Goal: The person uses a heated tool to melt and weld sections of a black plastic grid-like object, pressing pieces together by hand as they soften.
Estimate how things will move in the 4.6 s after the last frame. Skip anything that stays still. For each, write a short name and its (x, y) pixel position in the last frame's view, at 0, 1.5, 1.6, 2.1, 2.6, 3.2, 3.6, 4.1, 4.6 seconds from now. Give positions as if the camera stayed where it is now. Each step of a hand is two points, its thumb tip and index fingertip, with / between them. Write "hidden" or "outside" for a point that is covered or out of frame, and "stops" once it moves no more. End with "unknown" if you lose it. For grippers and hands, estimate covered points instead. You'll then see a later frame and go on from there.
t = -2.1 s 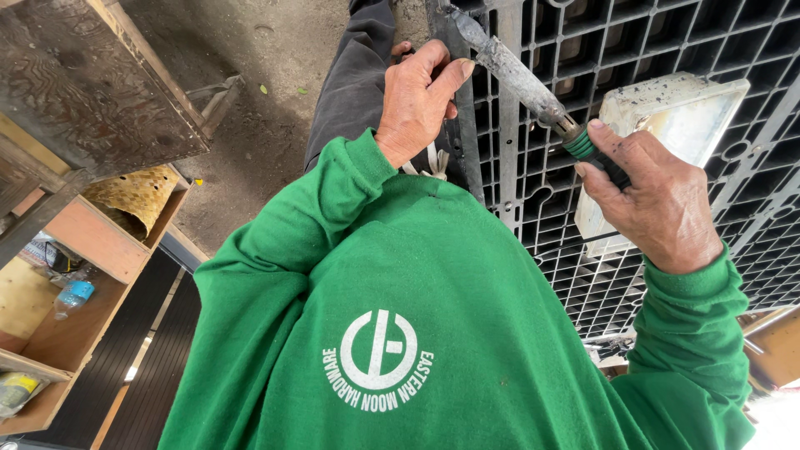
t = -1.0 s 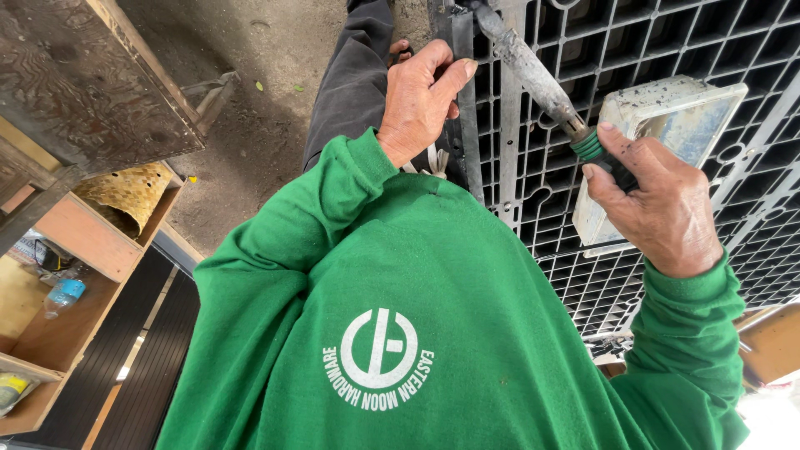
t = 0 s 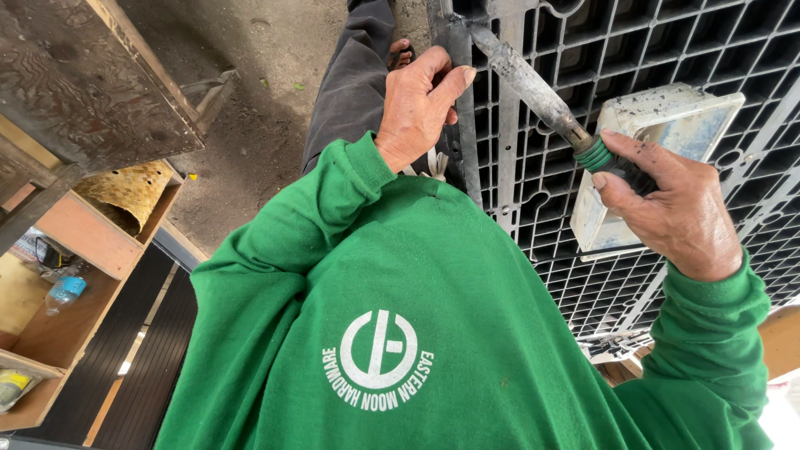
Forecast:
green-handled soldering iron: (580, 138) (608, 127) (608, 128) (605, 131) (605, 132) (533, 169) (516, 163) stops
right hand: (596, 184)/(608, 139) (646, 177)/(648, 129) (644, 177)/(647, 128) (638, 179)/(642, 129) (637, 179)/(641, 129) (542, 214)/(553, 174) (522, 204)/(536, 168) stops

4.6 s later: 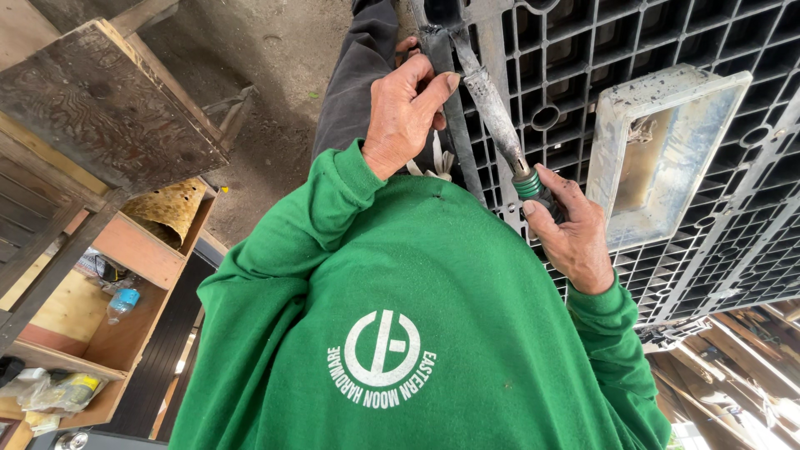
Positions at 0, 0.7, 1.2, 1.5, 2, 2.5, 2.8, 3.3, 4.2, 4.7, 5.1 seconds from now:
green-handled soldering iron: (519, 166) (521, 166) (521, 161) (520, 162) (520, 163) (521, 162) (514, 154) (521, 150) (541, 155) (540, 154) (546, 142)
left hand: (453, 75)/(433, 99) (453, 75)/(429, 74) (450, 73)/(426, 72) (451, 75)/(427, 74) (451, 76)/(429, 75) (454, 73)/(431, 72) (455, 69)/(434, 71) (460, 74)/(438, 74) (460, 70)/(437, 69) (456, 69)/(442, 74) (461, 74)/(445, 85)
right hand: (526, 207)/(539, 167) (528, 207)/(543, 166) (532, 202)/(545, 162) (528, 203)/(543, 162) (529, 204)/(543, 162) (525, 201)/(542, 163) (518, 194)/(537, 157) (527, 193)/(546, 150) (526, 218)/(546, 171) (541, 200)/(548, 166) (554, 186)/(557, 157)

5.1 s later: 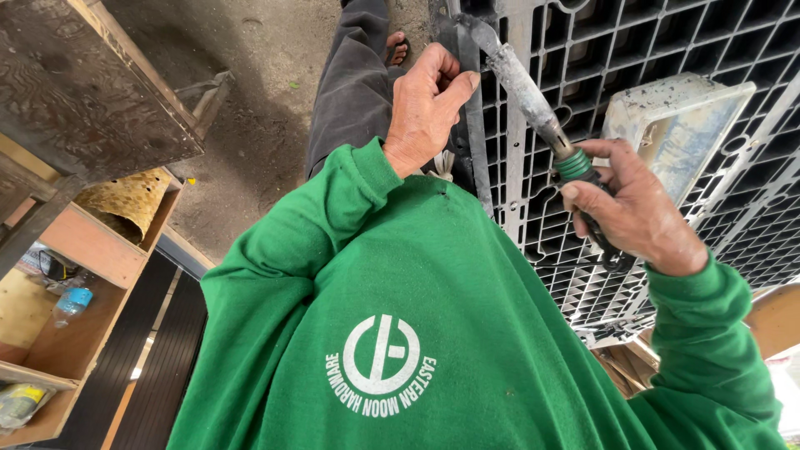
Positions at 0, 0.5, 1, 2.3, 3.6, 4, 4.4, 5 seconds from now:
green-handled soldering iron: (560, 144) (572, 121) (603, 110) (652, 60) (598, 110) (607, 113) (609, 113) (620, 109)
right hand: (569, 189)/(570, 158) (596, 160)/(598, 112) (623, 146)/(627, 98) (683, 88)/(681, 46) (633, 142)/(617, 106) (639, 144)/(625, 106) (640, 150)/(629, 109) (641, 153)/(647, 98)

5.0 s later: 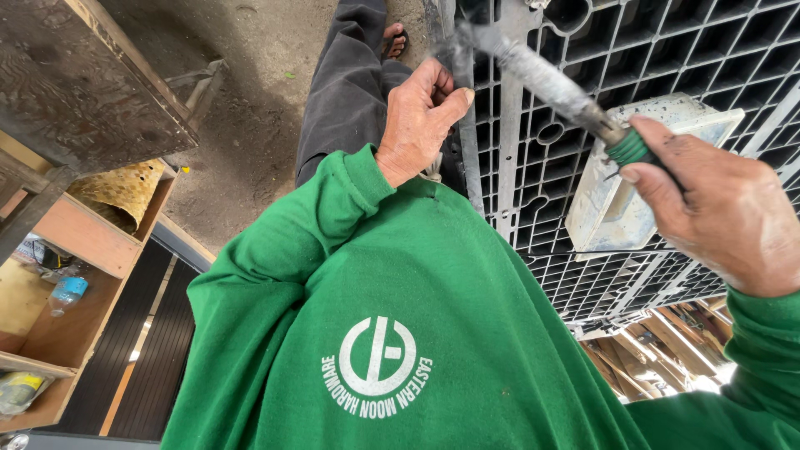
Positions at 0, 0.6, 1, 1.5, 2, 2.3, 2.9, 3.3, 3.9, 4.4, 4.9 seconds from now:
green-handled soldering iron: (609, 130) (593, 135) (598, 124) (596, 128) (548, 154) (546, 155) (553, 152) (552, 154) (566, 138) (574, 145) (569, 147)
right hand: (628, 173)/(635, 120) (612, 173)/(617, 116) (615, 163)/(628, 106) (613, 165)/(626, 114) (559, 191)/(564, 149) (552, 191)/(568, 150) (563, 190)/(569, 144) (565, 192)/(568, 147) (581, 176)/(589, 126) (588, 182)/(594, 135) (576, 187)/(592, 138)

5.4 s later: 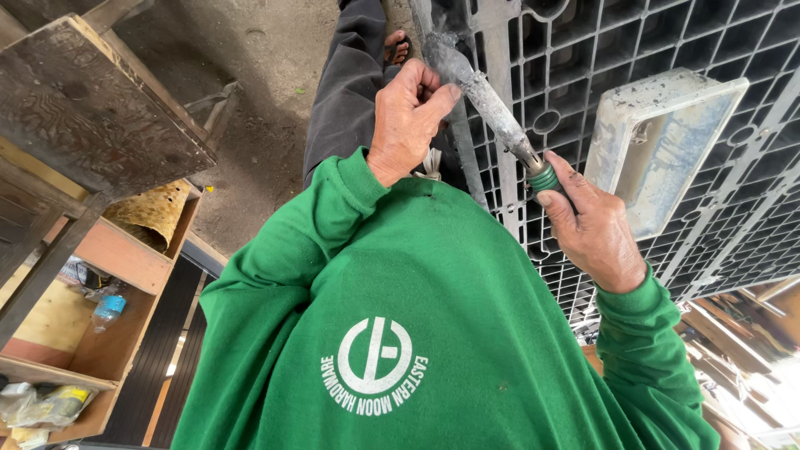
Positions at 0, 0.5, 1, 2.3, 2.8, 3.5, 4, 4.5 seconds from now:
green-handled soldering iron: (531, 160) (533, 157) (539, 146) (511, 122) (498, 109) (489, 100) (478, 93) (492, 101)
dark gray plastic strip: (461, 134) (463, 132) (470, 123) (507, 177) stops
crumpled gray rag: hidden hidden hidden hidden outside outside (451, 30) (437, 29)
left hand: (456, 87)/(437, 98) (458, 87)/(438, 98) (465, 79)/(443, 90) (468, 6)/outside outside (435, 4)/outside (443, 22)/(466, 11) (432, 16)/(449, 12)
right hand: (540, 195)/(550, 152) (539, 191)/(554, 147) (546, 184)/(555, 145) (469, 131)/(495, 120) (477, 89)/(508, 80) (474, 85)/(497, 74) (479, 70)/(501, 56) (508, 56)/(524, 46)

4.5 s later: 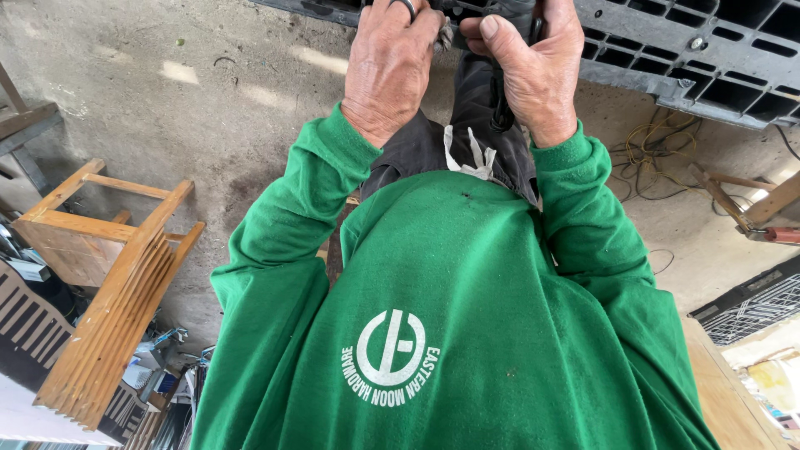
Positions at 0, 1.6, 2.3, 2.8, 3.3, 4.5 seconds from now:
green-handled soldering iron: (512, 31) (594, 110) (595, 105) (593, 100) (646, 98) (607, 116)
dark gray plastic strip: (595, 75) (595, 75) (595, 75) (595, 75) (595, 75) (458, 69)
crumpled gray rag: (444, 32) (447, 3) hidden hidden hidden hidden
left hand: (433, 31)/(438, 15) outside unknown
right hand: outside (555, 150)/(579, 118) (557, 147)/(580, 115) (557, 145)/(579, 115) (595, 139)/(626, 103) (564, 156)/(589, 128)

